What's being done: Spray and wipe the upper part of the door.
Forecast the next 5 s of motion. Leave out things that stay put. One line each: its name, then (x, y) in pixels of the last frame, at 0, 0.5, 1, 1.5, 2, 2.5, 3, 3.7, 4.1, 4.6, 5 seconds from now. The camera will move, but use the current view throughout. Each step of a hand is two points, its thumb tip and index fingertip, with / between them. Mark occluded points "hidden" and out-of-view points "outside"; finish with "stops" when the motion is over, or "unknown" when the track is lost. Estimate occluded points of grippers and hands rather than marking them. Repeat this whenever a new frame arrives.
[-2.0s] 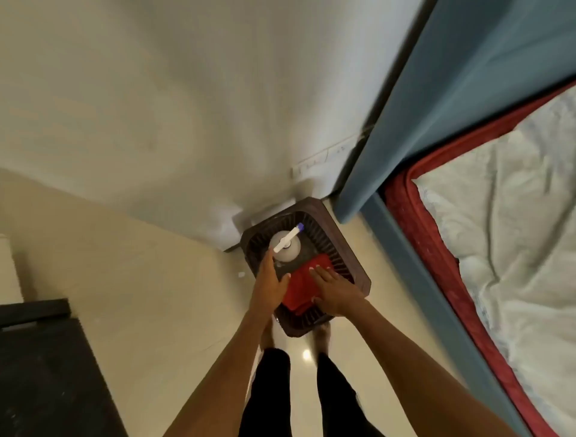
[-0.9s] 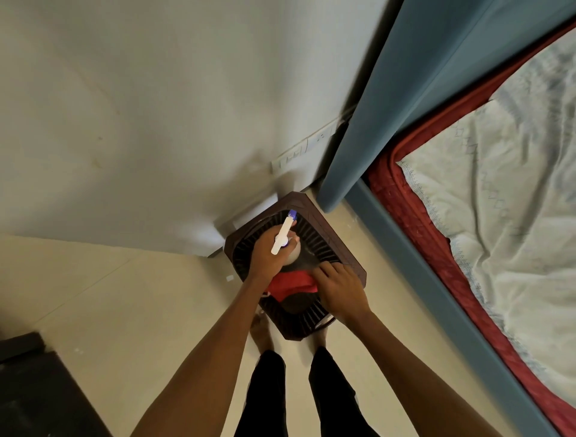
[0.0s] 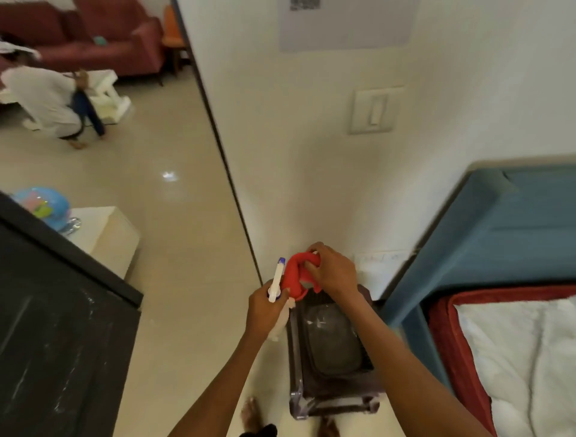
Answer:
white spray bottle with blue nozzle: (276, 305) (123, 326) outside outside outside hidden hidden hidden hidden hidden hidden
red cloth: (297, 273) (178, 283) outside outside outside hidden hidden hidden hidden hidden hidden
left hand: (288, 292)/(286, 284) (130, 304)/(130, 299) outside outside outside unknown
right hand: (303, 259)/(309, 250) (186, 276)/(192, 269) outside outside outside unknown

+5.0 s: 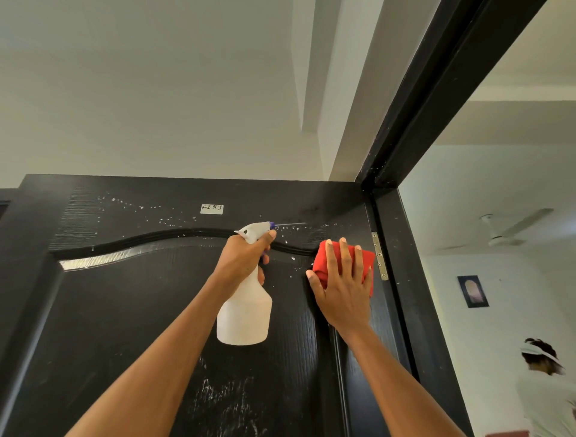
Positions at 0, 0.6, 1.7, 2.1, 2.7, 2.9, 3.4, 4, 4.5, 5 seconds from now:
white spray bottle with blue nozzle: (247, 293) (220, 290) (237, 257) (243, 267) (224, 281) (205, 275) (158, 265) (114, 270) (89, 268) outside
red cloth: (344, 265) (296, 218) (300, 200) (356, 206) (325, 232) (327, 229) (295, 220) (204, 198) (284, 201) (124, 214)
left hand: (272, 230)/(267, 248) (241, 226)/(235, 236) (255, 192)/(252, 206) (264, 203)/(263, 213) (243, 213)/(239, 230) (226, 207)/(223, 228) (185, 201)/(183, 221) (131, 202)/(135, 217) (111, 197)/(116, 217) (27, 205)/(35, 224)
right hand: (311, 272)/(333, 244) (265, 222)/(281, 199) (282, 207)/(286, 183) (334, 209)/(346, 189) (306, 240)/(314, 215) (299, 226)/(315, 205) (269, 218)/(287, 198) (186, 204)/(191, 181) (249, 191)/(271, 178) (101, 238)/(100, 211)

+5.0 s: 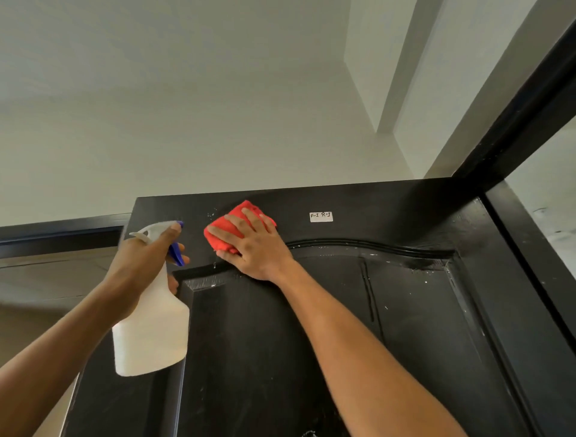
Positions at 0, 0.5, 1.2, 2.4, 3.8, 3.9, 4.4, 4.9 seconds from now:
white spray bottle with blue nozzle: (153, 308) (177, 319) (65, 308) (62, 337) outside outside outside outside
red cloth: (239, 229) (362, 233) (250, 206) (261, 239) (154, 247) (136, 278) (194, 267) (180, 309)
left hand: (178, 222)/(180, 242) (196, 232)/(199, 253) (89, 223)/(101, 251) (90, 250)/(102, 269) (39, 293)/(44, 319) (37, 309)/(41, 335) (47, 327)/(58, 351) (32, 412)/outside
right hand: (223, 254)/(216, 228) (326, 229)/(344, 210) (226, 206)/(241, 185) (232, 238)/(252, 218) (124, 273)/(131, 240) (109, 321)/(108, 284) (178, 282)/(182, 251) (153, 335)/(167, 298)

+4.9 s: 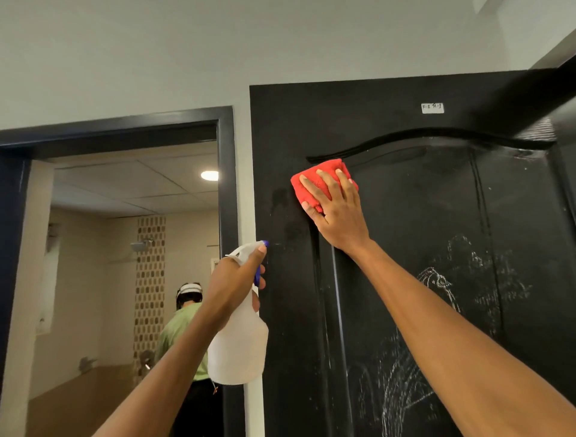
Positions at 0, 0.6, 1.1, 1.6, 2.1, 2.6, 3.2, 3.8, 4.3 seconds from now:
white spray bottle with blue nozzle: (239, 323) (227, 345) (243, 417) outside outside (279, 405) (285, 304) (301, 246) (291, 233)
red cloth: (323, 187) (288, 245) (306, 253) (288, 394) outside (334, 238) (395, 203) (398, 191) (354, 188)
left hand: (260, 245)/(262, 266) (220, 273)/(229, 291) (250, 324)/(254, 342) (245, 383)/(254, 406) outside (290, 317)/(296, 341) (298, 224)/(301, 246) (318, 174)/(317, 194) (307, 161)/(308, 184)
right hand: (306, 205)/(308, 179) (265, 283)/(259, 253) (292, 283)/(277, 257) outside/(256, 420) outside (318, 265)/(314, 233) (371, 205)/(384, 177) (375, 190)/(393, 165) (334, 204)/(335, 174)

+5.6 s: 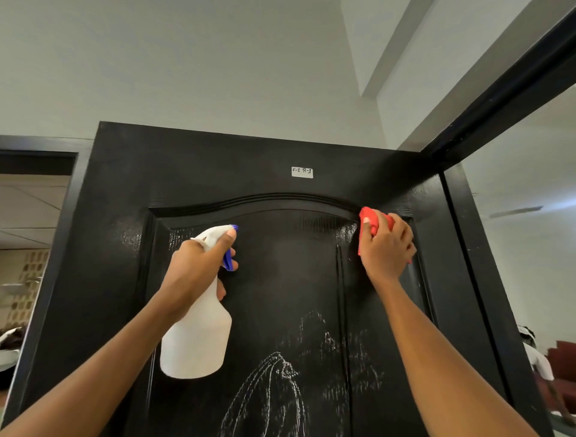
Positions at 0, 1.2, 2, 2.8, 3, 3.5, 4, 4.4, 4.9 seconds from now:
white spray bottle with blue nozzle: (199, 312) (350, 305) (361, 300) (373, 326) (372, 336) (386, 347) (368, 331) (397, 394) outside
red cloth: (383, 232) (444, 236) (443, 247) (425, 231) (432, 256) (447, 310) (414, 270) outside (466, 339)
left hand: (231, 228)/(232, 255) (374, 232)/(369, 252) (383, 233)/(377, 251) (388, 256)/(387, 275) (385, 264)/(387, 281) (398, 270)/(400, 285) (382, 260)/(385, 273) (404, 311)/(407, 325) (424, 358)/(430, 382)
right hand: (366, 223)/(373, 217) (435, 227)/(450, 215) (428, 252)/(438, 233) (405, 240)/(410, 217) (413, 269)/(417, 246) (420, 313)/(425, 287) (393, 285)/(402, 257) outside/(454, 414) (445, 334)/(460, 314)

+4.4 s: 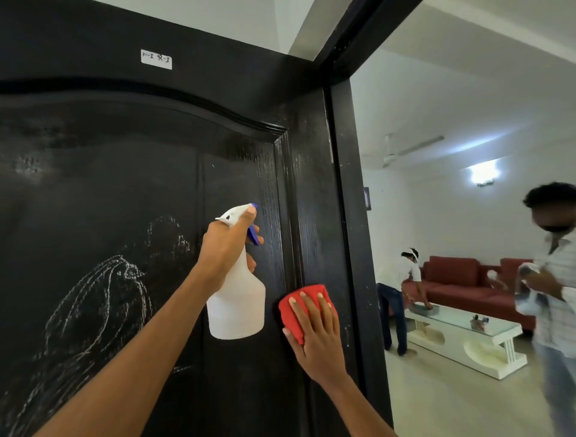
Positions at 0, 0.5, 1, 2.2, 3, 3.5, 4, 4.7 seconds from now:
white spray bottle with blue nozzle: (236, 281) (252, 323) (253, 344) (115, 269) outside outside outside outside
red cloth: (305, 312) (320, 238) (339, 350) (275, 201) (107, 189) (223, 216) outside (220, 265)
left hand: (250, 209)/(256, 223) (263, 249)/(270, 269) (266, 268)/(273, 286) (130, 179)/(141, 203) outside outside outside outside
right hand: (288, 329)/(301, 296) (302, 235)/(319, 218) (327, 337)/(349, 326) (247, 194)/(268, 178) (103, 213)/(102, 180) (186, 216)/(216, 197) outside (181, 258)/(213, 240)

